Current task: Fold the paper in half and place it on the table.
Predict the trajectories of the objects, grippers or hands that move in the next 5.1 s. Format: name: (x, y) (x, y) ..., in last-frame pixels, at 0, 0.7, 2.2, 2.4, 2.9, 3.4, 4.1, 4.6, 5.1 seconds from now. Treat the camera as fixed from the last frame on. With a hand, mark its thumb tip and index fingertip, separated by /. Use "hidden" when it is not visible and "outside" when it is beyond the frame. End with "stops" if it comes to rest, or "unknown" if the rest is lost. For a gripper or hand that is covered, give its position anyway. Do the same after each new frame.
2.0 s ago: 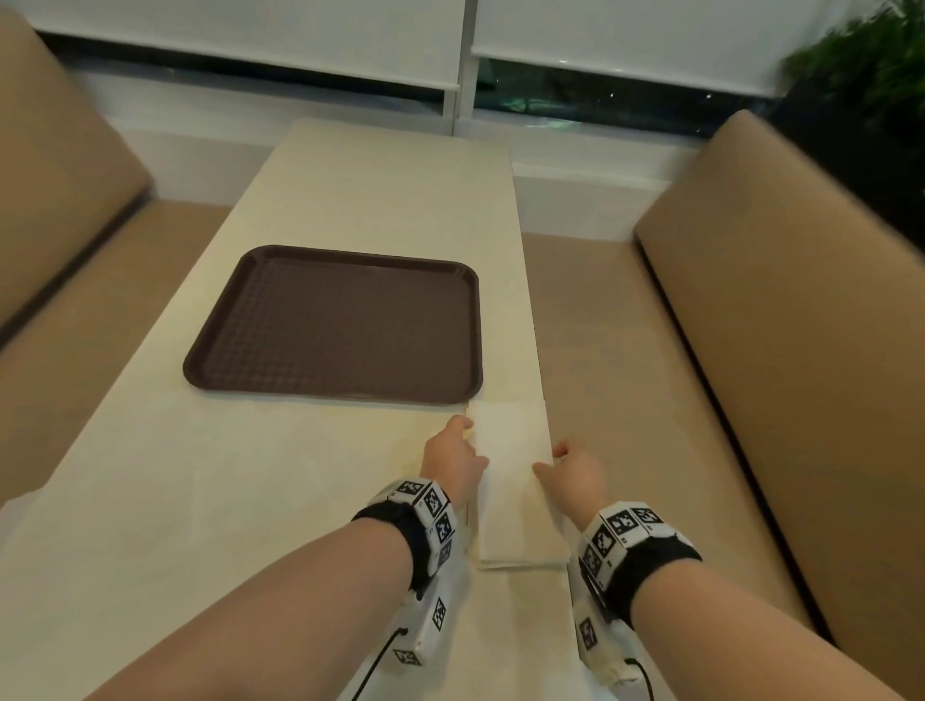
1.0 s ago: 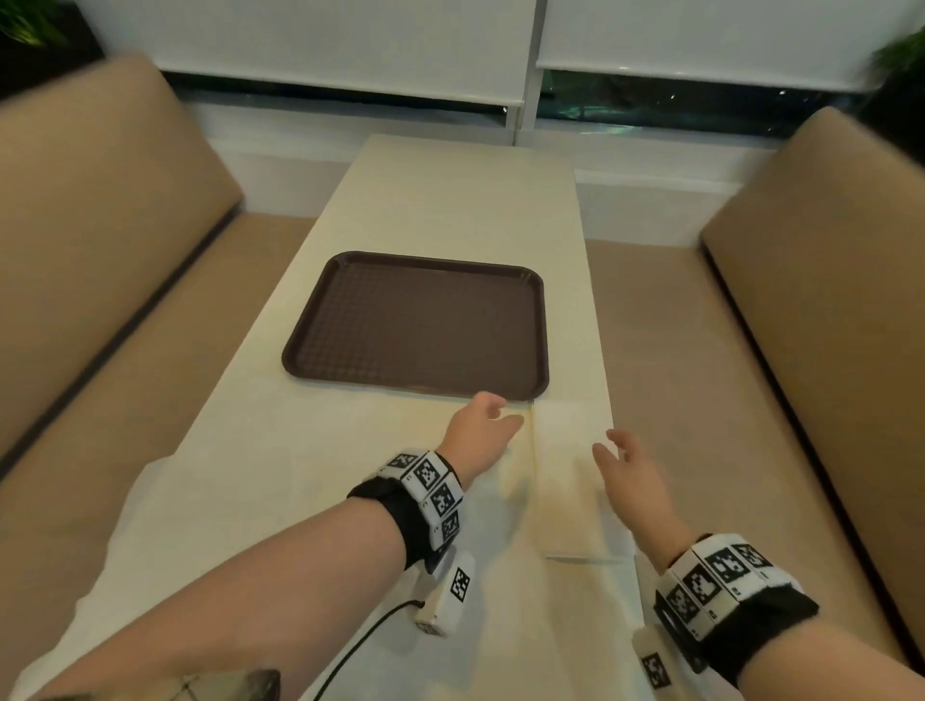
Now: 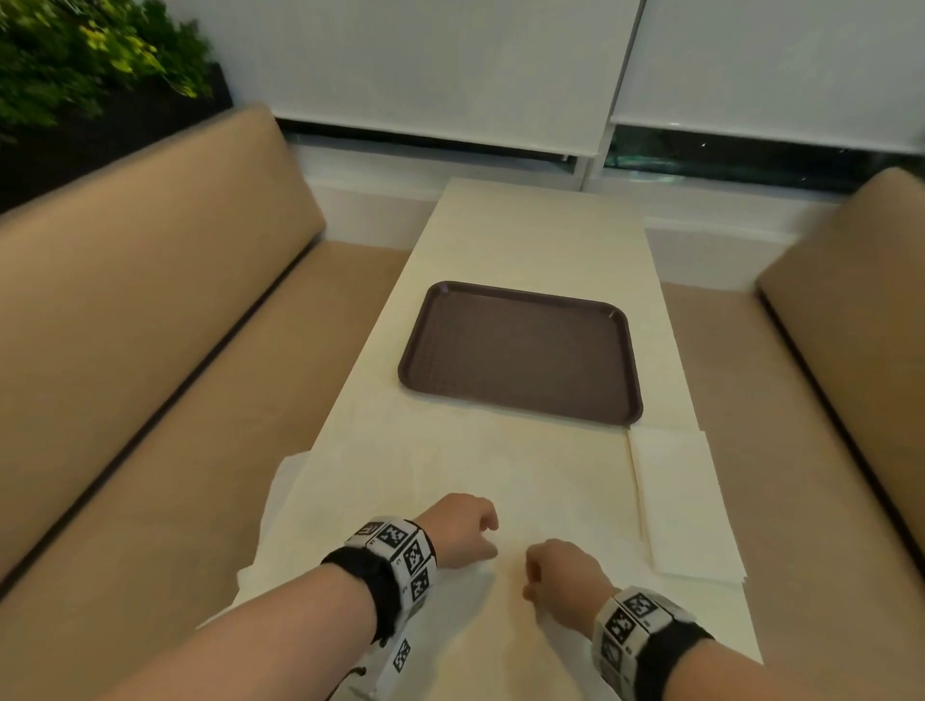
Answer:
white paper napkin: hidden (524, 549) (699, 472) (706, 501) (674, 512) (664, 492) (630, 426) (716, 438) (710, 491)
left hand: (495, 541)/(495, 517) (491, 488)/(483, 494) (604, 426)/(615, 366) (622, 428)/(650, 329) (648, 409)/(667, 403) (634, 394)/(648, 385) (612, 353)/(612, 363) (671, 364)/(668, 281) (677, 478)/(680, 458)
right hand: (523, 584)/(531, 582) (560, 537)/(564, 484) (723, 430)/(698, 414) (730, 455)/(701, 423) (649, 448)/(637, 406) (638, 408)/(642, 416) (714, 472)/(702, 465) (724, 422)/(720, 438) (730, 493)/(733, 487)

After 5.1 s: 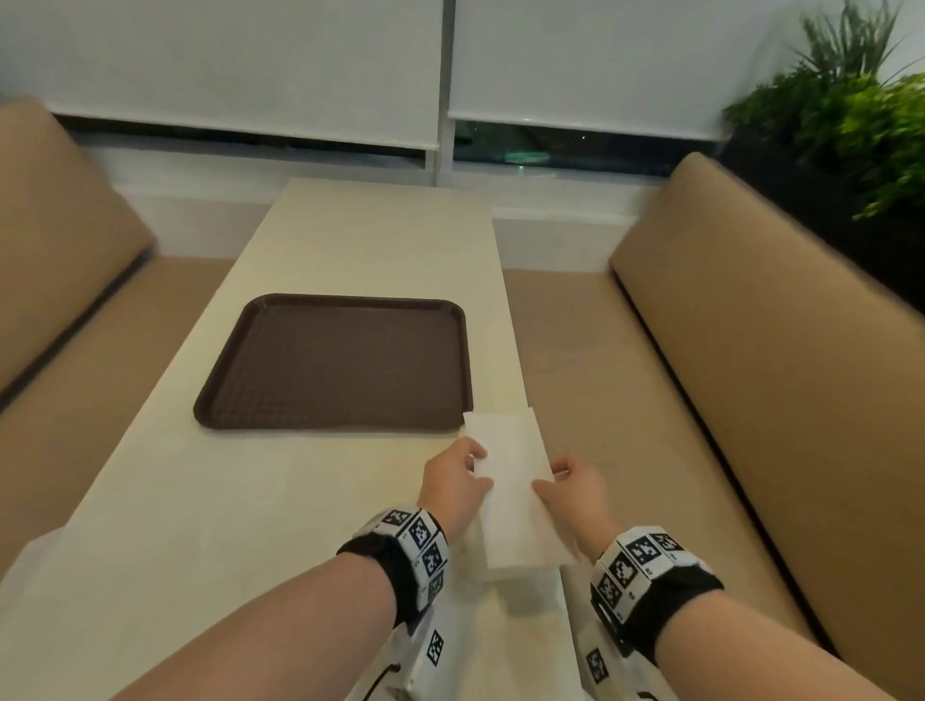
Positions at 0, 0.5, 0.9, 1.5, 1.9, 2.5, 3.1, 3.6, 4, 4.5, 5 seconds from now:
white paper napkin: (513, 489) (507, 498) (504, 525) (504, 525) (504, 525) (504, 525) (504, 525) (504, 525) (504, 525) (504, 525) hidden
white paper napkin: hidden hidden hidden hidden (307, 601) (200, 503) (238, 524) (270, 600) (333, 573) (444, 516) (509, 498)
left hand: (487, 479)/(487, 459) (482, 488)/(472, 467) (473, 465)/(454, 455) (286, 507)/(280, 490) (252, 518)/(251, 498) (284, 502)/(283, 484) (372, 406)/(376, 393) (411, 444)/(394, 462) (366, 408)/(372, 410) (450, 414)/(416, 326) (483, 469)/(462, 417)
right hand: (540, 484)/(543, 477) (533, 497)/(541, 479) (536, 473)/(544, 457) (372, 578)/(400, 544) (376, 557)/(389, 550) (392, 405)/(399, 407) (416, 376)/(430, 376) (442, 458)/(436, 453) (484, 430)/(495, 438) (525, 403)/(526, 432) (539, 476)/(538, 483)

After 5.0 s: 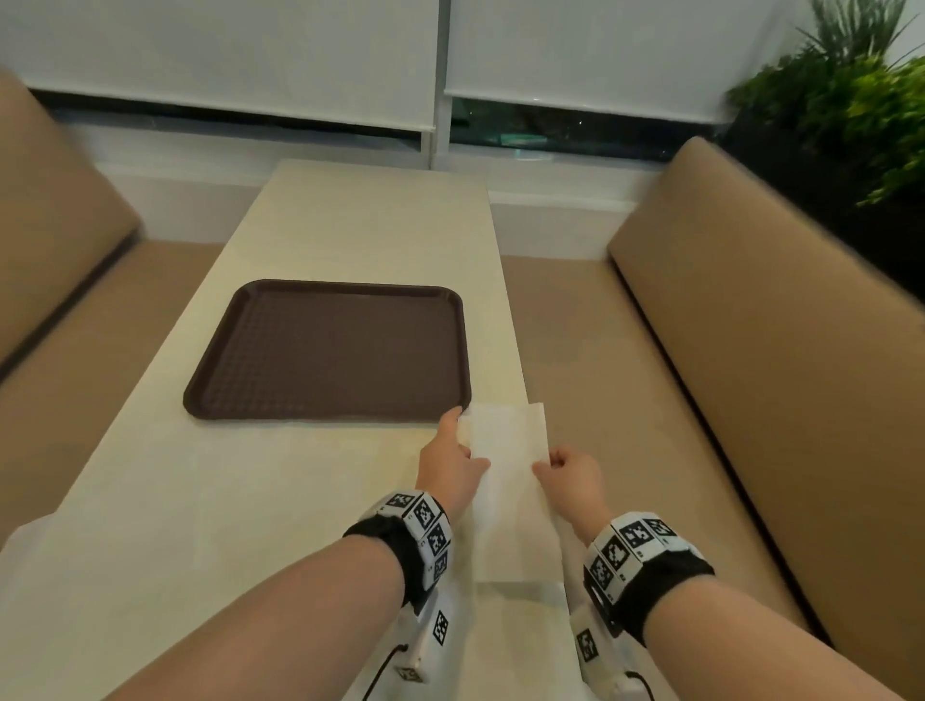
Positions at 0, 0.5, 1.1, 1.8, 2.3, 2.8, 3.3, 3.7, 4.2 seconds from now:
white paper napkin: (512, 491) (503, 482) (480, 524) stops
white paper napkin: hidden hidden hidden hidden (321, 610) (305, 502) (346, 483) (363, 427) (393, 422)
left hand: (482, 459)/(460, 406) (484, 457)/(460, 422) (466, 443)/(445, 438) (296, 454)/(293, 450) (216, 533)/(217, 520) (262, 499)/(246, 472) (291, 432)/(295, 417) (274, 398)/(284, 389) (296, 385)/(255, 293)
right hand: (538, 466)/(538, 474) (525, 464)/(535, 456) (527, 488)/(525, 479) (394, 551)/(411, 516) (332, 578)/(360, 546) (361, 499)/(354, 503) (397, 447)/(398, 447) (429, 452)/(421, 436) (483, 400)/(520, 392)

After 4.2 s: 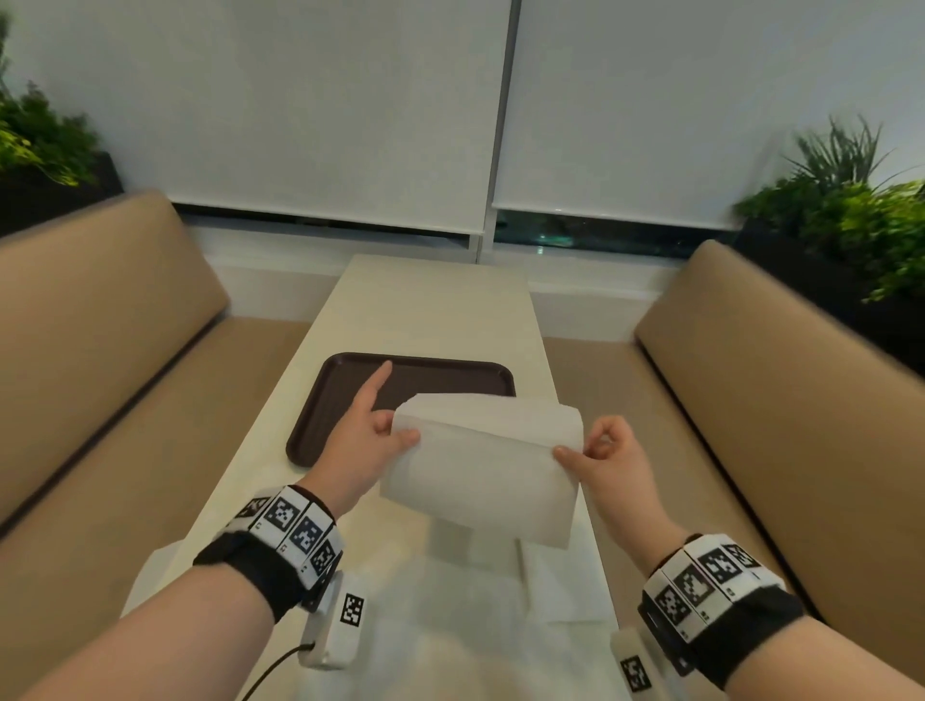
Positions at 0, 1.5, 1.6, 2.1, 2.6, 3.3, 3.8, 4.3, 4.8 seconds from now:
white paper napkin: (486, 465) (464, 494) (476, 503) (570, 494) (561, 539) (563, 541) (555, 539) stops
left hand: (416, 432)/(392, 363) (440, 410)/(450, 421) (463, 413)/(474, 424) (525, 489)/(509, 440) (542, 531)/(520, 497) (544, 528)/(514, 498) (505, 479)/(487, 484) (356, 538)/(347, 526) (345, 577)/(342, 555)
right hand: (557, 451)/(588, 445) (509, 500)/(505, 463) (498, 496)/(494, 473) (602, 490)/(599, 499) (586, 524)/(586, 521) (584, 526)/(596, 513) (612, 522)/(603, 510) (457, 602)/(460, 586) (393, 696)/(403, 638)

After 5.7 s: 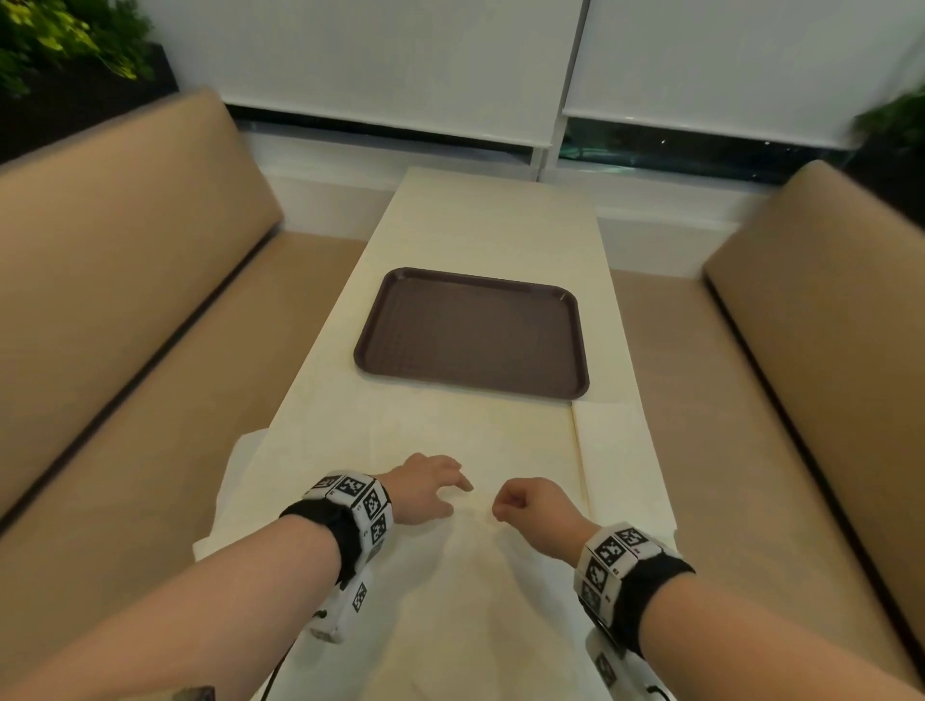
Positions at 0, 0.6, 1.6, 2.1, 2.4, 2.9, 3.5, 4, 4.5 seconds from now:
white paper napkin: (470, 556) (480, 508) (548, 429) (565, 446) (543, 429) (573, 424) (656, 444) (623, 463) (621, 462)
left hand: (451, 506)/(468, 489) (464, 444)/(460, 442) (577, 352)/(579, 327) (571, 360)/(566, 354) (549, 334)/(542, 336) (581, 350)/(577, 354) (617, 420)/(602, 370) (588, 445)/(574, 412) (586, 444)/(572, 414)
right hand: (495, 510)/(496, 518) (508, 479)/(521, 450) (558, 378)/(559, 396) (566, 372)/(576, 400) (574, 418)/(581, 446) (588, 403)/(582, 397) (679, 428)/(677, 435) (638, 446)/(644, 448) (638, 456)/(648, 433)

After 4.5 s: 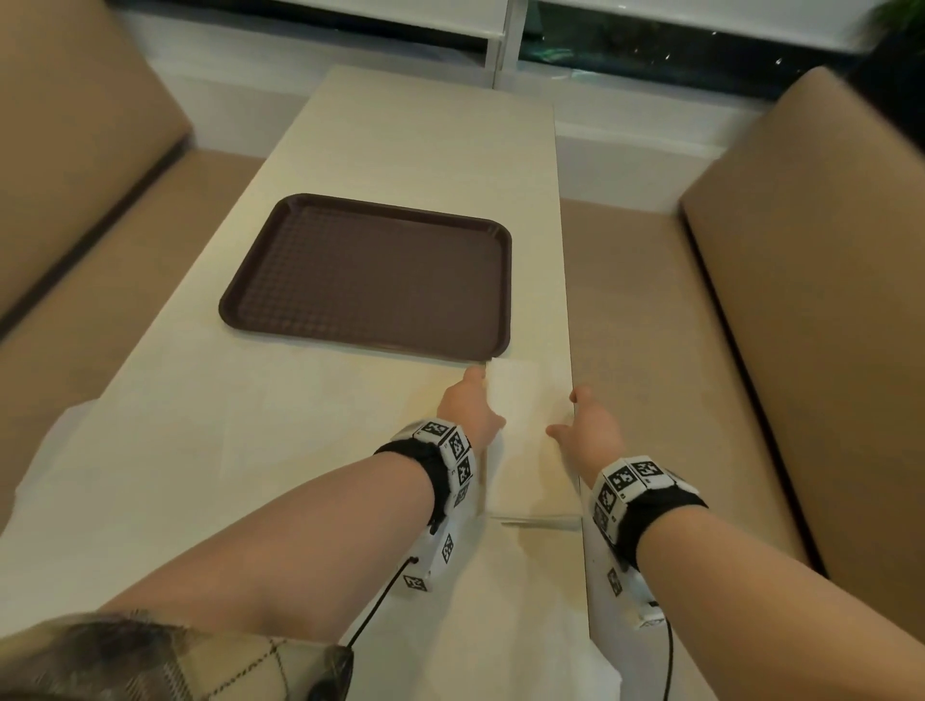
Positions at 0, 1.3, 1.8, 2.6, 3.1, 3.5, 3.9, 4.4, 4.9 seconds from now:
white paper napkin: (529, 438) (496, 461) stops
white paper napkin: hidden (373, 638) (371, 636) (341, 444) (334, 458) (322, 469) (333, 471) (324, 412) (468, 423)
left hand: (495, 414)/(484, 378) (278, 443)/(288, 424) (315, 472)/(316, 445) (332, 392)/(303, 407) (364, 375)/(356, 375) (379, 366)/(392, 345) (388, 346)/(383, 342) (376, 269)/(369, 274) (478, 259)/(472, 244)
right hand: (556, 427)/(571, 401) (366, 570)/(365, 529) (360, 571)/(379, 559) (370, 470)/(423, 381) (354, 373)/(364, 378) (360, 376)/(377, 390) (388, 373)/(382, 383) (465, 439)/(465, 425) (523, 375)/(516, 393)

